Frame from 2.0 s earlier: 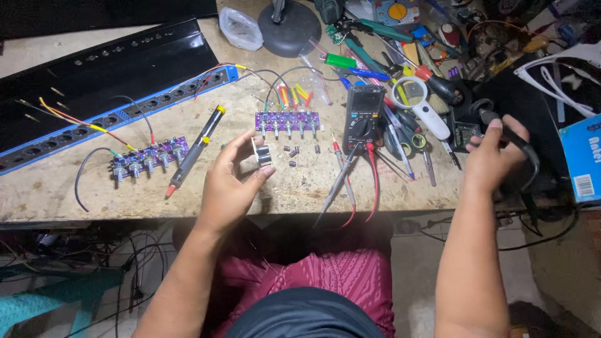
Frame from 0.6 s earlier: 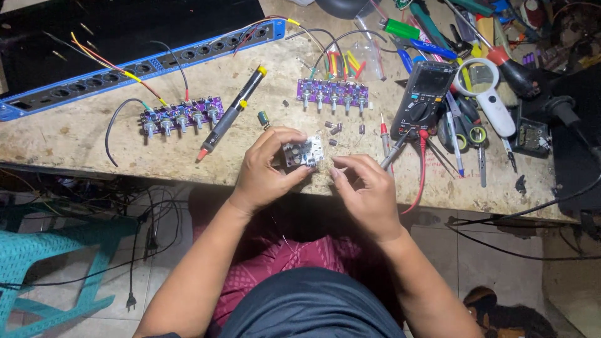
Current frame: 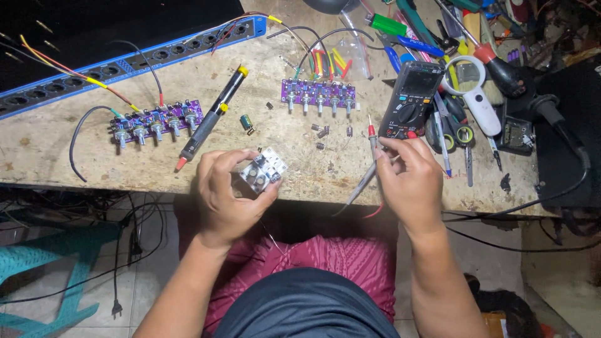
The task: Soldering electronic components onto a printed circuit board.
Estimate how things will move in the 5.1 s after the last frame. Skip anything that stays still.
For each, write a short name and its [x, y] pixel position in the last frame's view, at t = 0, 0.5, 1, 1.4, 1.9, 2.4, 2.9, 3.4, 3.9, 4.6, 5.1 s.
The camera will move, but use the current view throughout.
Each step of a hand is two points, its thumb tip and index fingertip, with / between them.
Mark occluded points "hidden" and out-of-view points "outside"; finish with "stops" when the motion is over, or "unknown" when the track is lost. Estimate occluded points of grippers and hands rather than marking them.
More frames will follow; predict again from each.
small white circuit board: [264, 170] [285, 170] [286, 162] [290, 159] [284, 161] [284, 161] [291, 164] stops
small dark capacitor: [316, 127] [322, 119] [330, 109] [331, 156] [318, 182] [315, 187] [330, 175] [330, 170] [303, 163] [300, 159] [300, 158]
left hand: [278, 180]/[248, 152] [295, 183]/[276, 144] [288, 180]/[279, 141] [309, 174]/[302, 163] [306, 180]/[308, 180] [305, 186]/[305, 189] [301, 181]/[289, 156] [290, 180]/[283, 136] [292, 176]/[285, 142] stops
right hand: [378, 152]/[380, 140] [315, 130]/[315, 126] [333, 113]/[332, 106] [335, 154]/[331, 148] [325, 182]/[318, 175] [323, 188]/[318, 181] [337, 174]/[327, 173] [334, 168]/[331, 164] [305, 161]/[305, 158] stops

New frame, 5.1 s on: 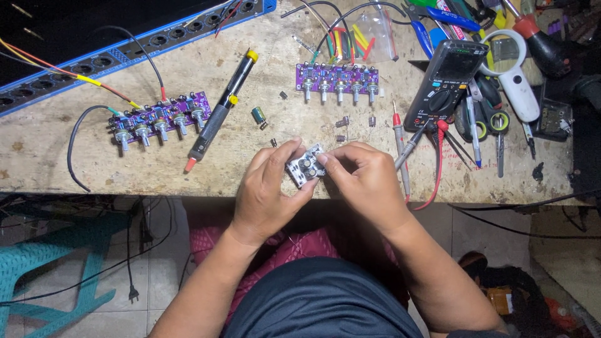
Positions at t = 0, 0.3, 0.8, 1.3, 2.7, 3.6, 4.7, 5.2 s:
left hand: [312, 179]/[299, 138] [312, 179]/[297, 137] [308, 181]/[294, 138] [310, 179]/[286, 140] [307, 182]/[281, 142] [308, 180]/[283, 142] [310, 181]/[286, 152] [303, 179]/[274, 149]
right hand: [323, 155]/[323, 157] [322, 155]/[323, 159] [323, 153]/[324, 157] [329, 154]/[325, 154] [324, 153]/[327, 150] [324, 154]/[327, 150] [336, 168]/[320, 158] [369, 156]/[357, 143]

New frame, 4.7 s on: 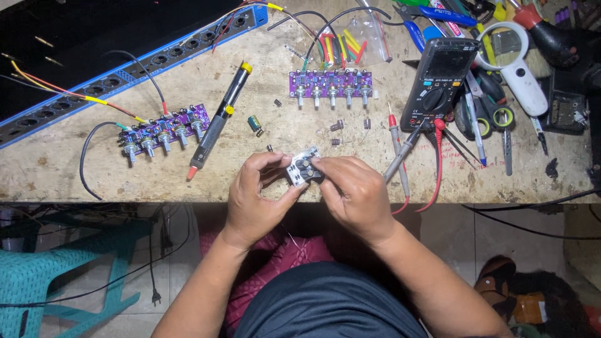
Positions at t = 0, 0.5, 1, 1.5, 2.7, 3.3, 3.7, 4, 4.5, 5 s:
small white circuit board: [304, 167] [298, 164] [291, 161] [291, 161] [296, 167] [294, 167] [294, 167] [294, 168] stops
small dark capacitor: [335, 127] [335, 127] [334, 129] [332, 142] [337, 161] [334, 168] [335, 166] [332, 169] [318, 169] [316, 169]
left hand: [303, 185]/[277, 158] [297, 184]/[265, 155] [295, 182]/[258, 154] [292, 182]/[258, 150] [291, 190]/[258, 151] [291, 187]/[263, 157] [292, 187]/[265, 159] [291, 187]/[267, 160] stops
right hand: [326, 172]/[310, 163] [359, 159]/[345, 147] [338, 129]/[337, 126] [332, 144]/[326, 138] [339, 162]/[340, 152] [334, 173]/[339, 162] [337, 174]/[340, 163] [335, 174]/[337, 163] [322, 175]/[319, 171] [325, 177]/[318, 174]

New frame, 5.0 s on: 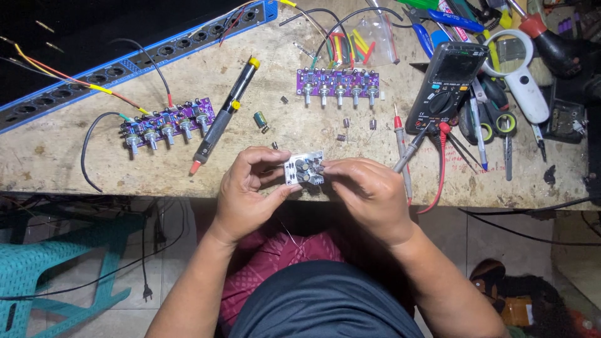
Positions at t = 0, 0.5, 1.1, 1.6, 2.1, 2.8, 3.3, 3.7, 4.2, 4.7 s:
small white circuit board: [304, 169] [304, 172] [303, 175] [303, 178] [304, 173] [303, 171] [301, 170] [300, 175] [306, 176] [305, 182]
small dark capacitor: [321, 168] [318, 170] [317, 177] [314, 180] [312, 176] [310, 174] [308, 175] hidden hidden hidden
left hand: [298, 187]/[277, 159] [297, 192]/[272, 156] [298, 196]/[273, 155] [298, 196]/[274, 156] [296, 186]/[281, 154] [296, 184]/[280, 151] [293, 182]/[278, 149] [282, 163]/[282, 144] [305, 207]/[299, 162] [309, 207]/[298, 172]
right hand: [331, 177]/[325, 173] [326, 180]/[323, 176] [325, 182]/[321, 184] [325, 186]/[322, 187] [327, 188]/[316, 180] [315, 191]/[310, 176] [313, 187]/[308, 179] [314, 191]/[306, 173] [314, 190]/[312, 168] [318, 195]/[316, 178]

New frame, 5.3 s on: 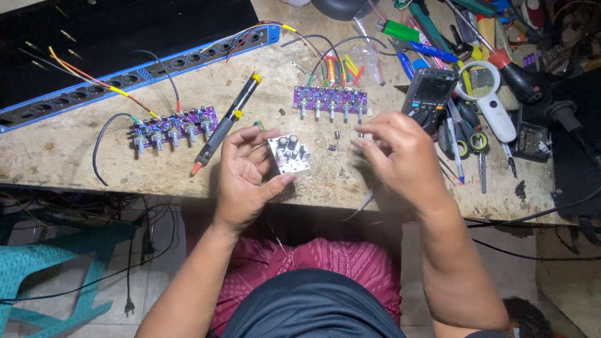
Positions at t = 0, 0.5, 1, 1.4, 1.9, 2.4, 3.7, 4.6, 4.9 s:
small dark capacitor: [332, 147] [337, 137] [350, 136] [342, 152] [336, 157] [332, 157] [328, 166] stops
left hand: [293, 177]/[257, 130] [296, 178]/[258, 125] [296, 177]/[259, 125] [298, 179]/[263, 126] [298, 180]/[263, 127] [297, 181]/[264, 128] [302, 185]/[269, 129] stops
right hand: [356, 142]/[358, 129] [338, 136]/[336, 129] [347, 142]/[349, 126] [340, 161]/[342, 141] [331, 167]/[335, 146] [330, 169]/[331, 149] [329, 172]/[331, 159] [329, 172]/[329, 162] [327, 172]/[327, 163]

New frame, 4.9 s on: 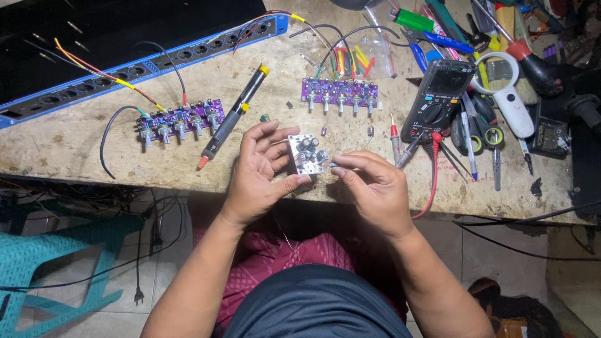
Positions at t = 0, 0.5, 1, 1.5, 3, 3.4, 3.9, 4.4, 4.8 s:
small dark capacitor: [333, 165] [331, 166] [322, 166] [320, 167] [309, 156] stops
left hand: [309, 180]/[276, 124] [308, 182]/[277, 125] [300, 178]/[277, 126] [299, 176]/[277, 127] [297, 160]/[282, 131] stops
right hand: [335, 168]/[335, 158] [334, 170]/[332, 160] [331, 170]/[321, 166] [335, 173]/[321, 168] [311, 173]/[310, 158] [310, 174]/[309, 158] [309, 172]/[305, 155] [309, 173]/[309, 156] [309, 173]/[309, 159]

